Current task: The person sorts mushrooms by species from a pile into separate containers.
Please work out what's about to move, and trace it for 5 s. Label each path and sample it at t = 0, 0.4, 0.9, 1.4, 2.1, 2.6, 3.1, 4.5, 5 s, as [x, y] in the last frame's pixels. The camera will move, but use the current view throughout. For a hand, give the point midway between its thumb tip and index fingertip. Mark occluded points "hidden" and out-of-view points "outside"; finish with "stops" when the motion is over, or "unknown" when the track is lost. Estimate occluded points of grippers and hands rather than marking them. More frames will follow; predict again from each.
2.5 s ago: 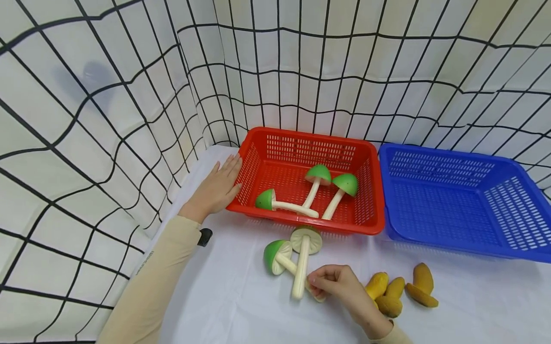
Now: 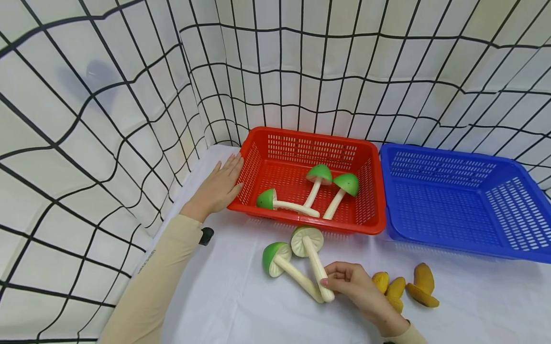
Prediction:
green-capped mushroom with long white stem: [314, 258] [313, 257] [312, 259] [309, 259] [307, 260] [305, 261] [306, 256] [309, 226] [318, 210]
right hand: [309, 277] [310, 278] [309, 283] [308, 283] [306, 285] [306, 286] [307, 282] [308, 250] [314, 234]

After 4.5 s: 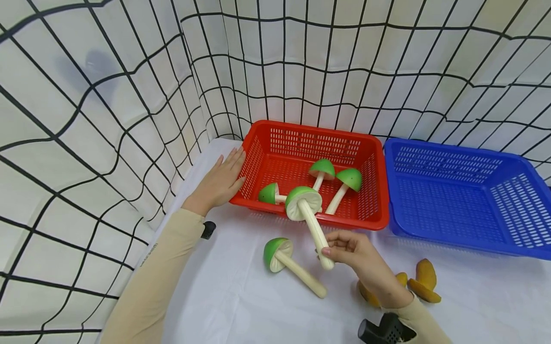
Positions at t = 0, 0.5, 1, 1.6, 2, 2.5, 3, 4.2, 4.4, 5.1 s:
green-capped mushroom with long white stem: [312, 222] [320, 206] [319, 199] [320, 189] [321, 185] [320, 174] [317, 172] [306, 179] [306, 180] [306, 186]
right hand: [310, 246] [317, 229] [317, 223] [318, 214] [318, 207] [317, 196] [313, 190] [306, 195] stops

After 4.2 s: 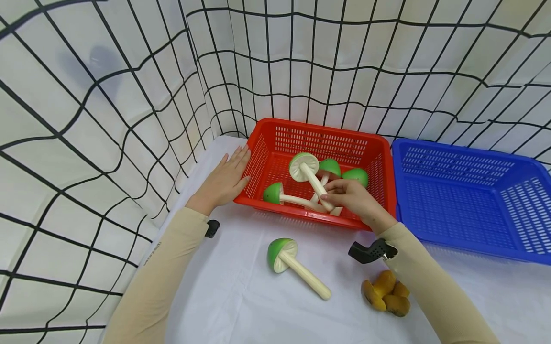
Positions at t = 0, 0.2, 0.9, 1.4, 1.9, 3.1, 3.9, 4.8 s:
green-capped mushroom with long white stem: [312, 179] [312, 180] [312, 186] [311, 190] [312, 193] [319, 190] stops
right hand: [311, 195] [309, 195] [308, 197] [308, 200] [309, 199] [321, 205] [315, 264] [304, 280]

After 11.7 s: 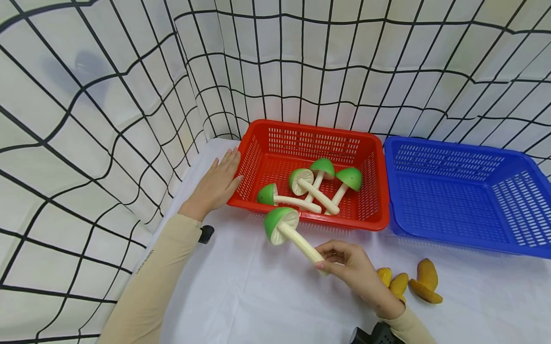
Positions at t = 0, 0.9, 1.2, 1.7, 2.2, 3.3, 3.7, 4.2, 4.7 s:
green-capped mushroom with long white stem: [295, 237] [314, 220] [314, 216] [311, 211] [312, 202] [311, 175] [305, 171] [295, 163] [293, 159]
right hand: [304, 258] [320, 244] [318, 240] [315, 234] [315, 226] [315, 197] [307, 189] [297, 180] [291, 173]

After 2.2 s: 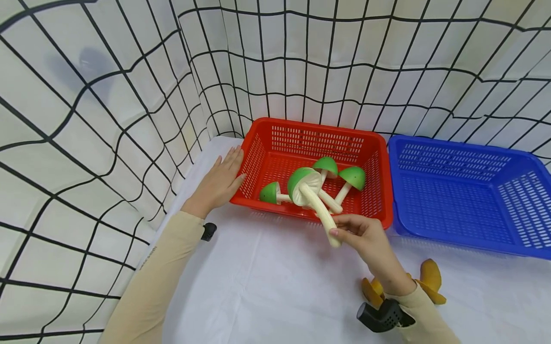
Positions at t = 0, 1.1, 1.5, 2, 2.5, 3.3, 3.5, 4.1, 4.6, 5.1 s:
green-capped mushroom with long white stem: [315, 201] [315, 173] [308, 170] [299, 161] [296, 158] [289, 175] [290, 177] [290, 180] [287, 185] [287, 185]
right hand: [318, 225] [318, 196] [310, 188] [300, 179] [295, 171] [287, 183] [287, 184] [287, 187] [290, 185] [299, 186]

